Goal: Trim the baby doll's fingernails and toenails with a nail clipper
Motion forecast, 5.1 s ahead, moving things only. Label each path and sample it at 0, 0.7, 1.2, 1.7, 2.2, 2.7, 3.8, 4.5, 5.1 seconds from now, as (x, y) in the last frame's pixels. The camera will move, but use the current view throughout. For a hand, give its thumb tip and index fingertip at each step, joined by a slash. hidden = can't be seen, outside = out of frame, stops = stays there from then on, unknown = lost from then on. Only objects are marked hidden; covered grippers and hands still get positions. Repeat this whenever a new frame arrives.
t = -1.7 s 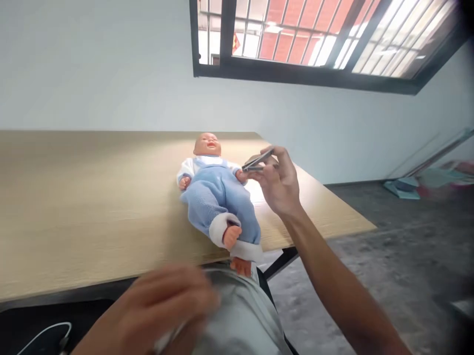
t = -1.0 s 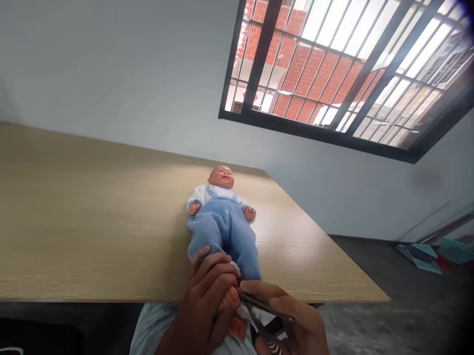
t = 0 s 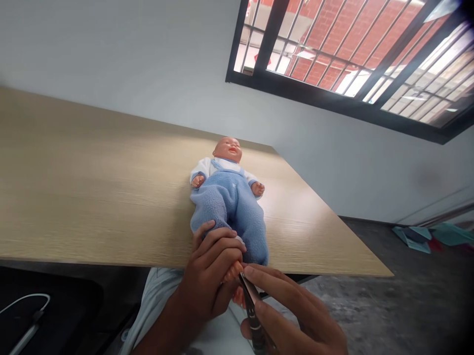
metal nail clipper: (251, 305) (248, 310) (248, 311) (246, 313) (243, 316) (243, 315) (239, 318) (237, 320) (250, 302)
left hand: (234, 263)/(244, 266) (234, 263)/(244, 265) (234, 265)/(245, 264) (235, 264)/(245, 264) (234, 266)/(245, 263) (234, 265)/(246, 264) (229, 273)/(248, 255) (226, 275)/(249, 257) (227, 262)/(240, 243)
right hand: (259, 298)/(244, 304) (252, 301)/(243, 315) (253, 300)/(245, 316) (254, 303)/(246, 319) (253, 305)/(246, 320) (255, 303)/(245, 320) (247, 306)/(237, 321) (246, 304)/(236, 321) (242, 319)/(247, 288)

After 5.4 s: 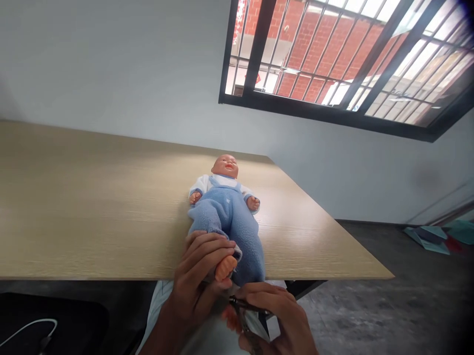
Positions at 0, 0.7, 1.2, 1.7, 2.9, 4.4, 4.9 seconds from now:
baby doll in blue overalls: (224, 209) (222, 210) (224, 206) (226, 194) (227, 199) stops
metal nail clipper: (247, 312) (232, 315) (233, 289) (258, 254) (251, 292) (250, 290) (244, 292)
left hand: (227, 275)/(235, 252) (219, 279)/(235, 249) (218, 262)/(234, 236) (227, 243)/(240, 231) (235, 265)/(237, 249) (232, 264)/(236, 248) (230, 264)/(237, 248)
right hand: (240, 331)/(244, 299) (240, 302)/(234, 328) (240, 286)/(234, 295) (251, 260)/(257, 243) (246, 307)/(257, 290) (242, 294)/(250, 282) (242, 291)/(238, 283)

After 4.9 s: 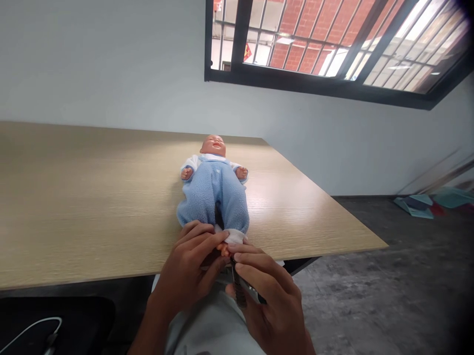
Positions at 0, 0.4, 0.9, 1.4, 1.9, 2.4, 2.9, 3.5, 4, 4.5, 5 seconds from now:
metal nail clipper: (238, 281) (242, 276) (236, 278) (234, 277) (228, 278) (232, 290) (221, 285) (219, 286) (212, 288) (236, 248) (225, 252)
right hand: (236, 279)/(230, 273) (232, 280)/(239, 263) (229, 280)/(235, 263) (229, 280)/(226, 269) (225, 277)/(220, 269) (232, 290)/(229, 286) (229, 280)/(216, 285) (224, 278)/(210, 281) (224, 276)/(208, 273) (227, 256)/(239, 234) (221, 255)/(218, 245)

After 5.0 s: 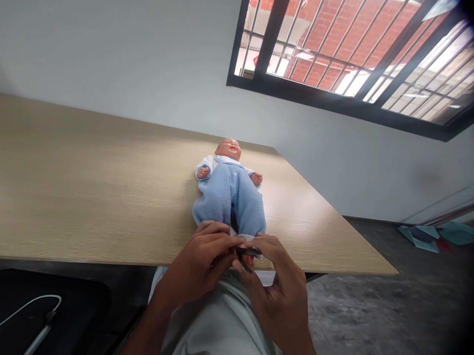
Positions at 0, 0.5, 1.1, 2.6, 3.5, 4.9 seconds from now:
metal nail clipper: (247, 255) (233, 253) (251, 249) (222, 153) (218, 160) (215, 160)
left hand: (237, 253)/(249, 245) (237, 255)/(237, 260) (240, 258)/(248, 258) (212, 169)/(207, 174) (212, 169)/(210, 169) (212, 170)/(209, 170)
right hand: (241, 257)/(241, 247) (233, 255)/(228, 247) (245, 260)/(247, 241) (219, 155)/(225, 147) (213, 169)/(215, 159) (217, 170)/(212, 161)

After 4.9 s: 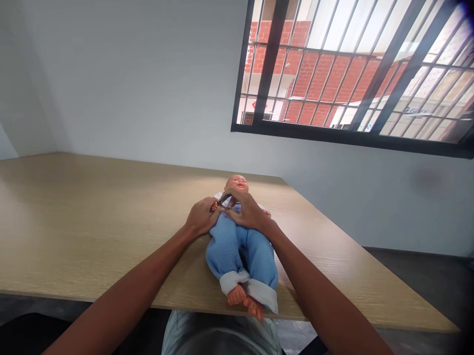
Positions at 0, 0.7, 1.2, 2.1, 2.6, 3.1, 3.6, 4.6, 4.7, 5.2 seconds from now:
right hand: (226, 209)/(221, 201) (227, 208)/(219, 205) (228, 209)/(221, 202) (225, 211)/(217, 209) (223, 211)/(219, 207) (224, 201)/(227, 191) (229, 213)/(222, 203) (228, 214)/(220, 210) stops

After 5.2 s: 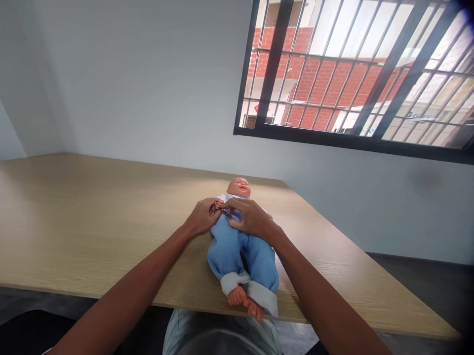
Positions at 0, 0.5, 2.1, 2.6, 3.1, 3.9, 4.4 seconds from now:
metal nail clipper: (227, 210) (227, 211) (276, 196) (271, 197) (279, 198) (275, 204) (274, 205)
right hand: (233, 218)/(222, 210) (233, 214)/(221, 211) (274, 193)/(275, 193) (270, 195)/(271, 195) (274, 193)/(274, 190) (271, 211)/(277, 201) (269, 212)/(275, 203)

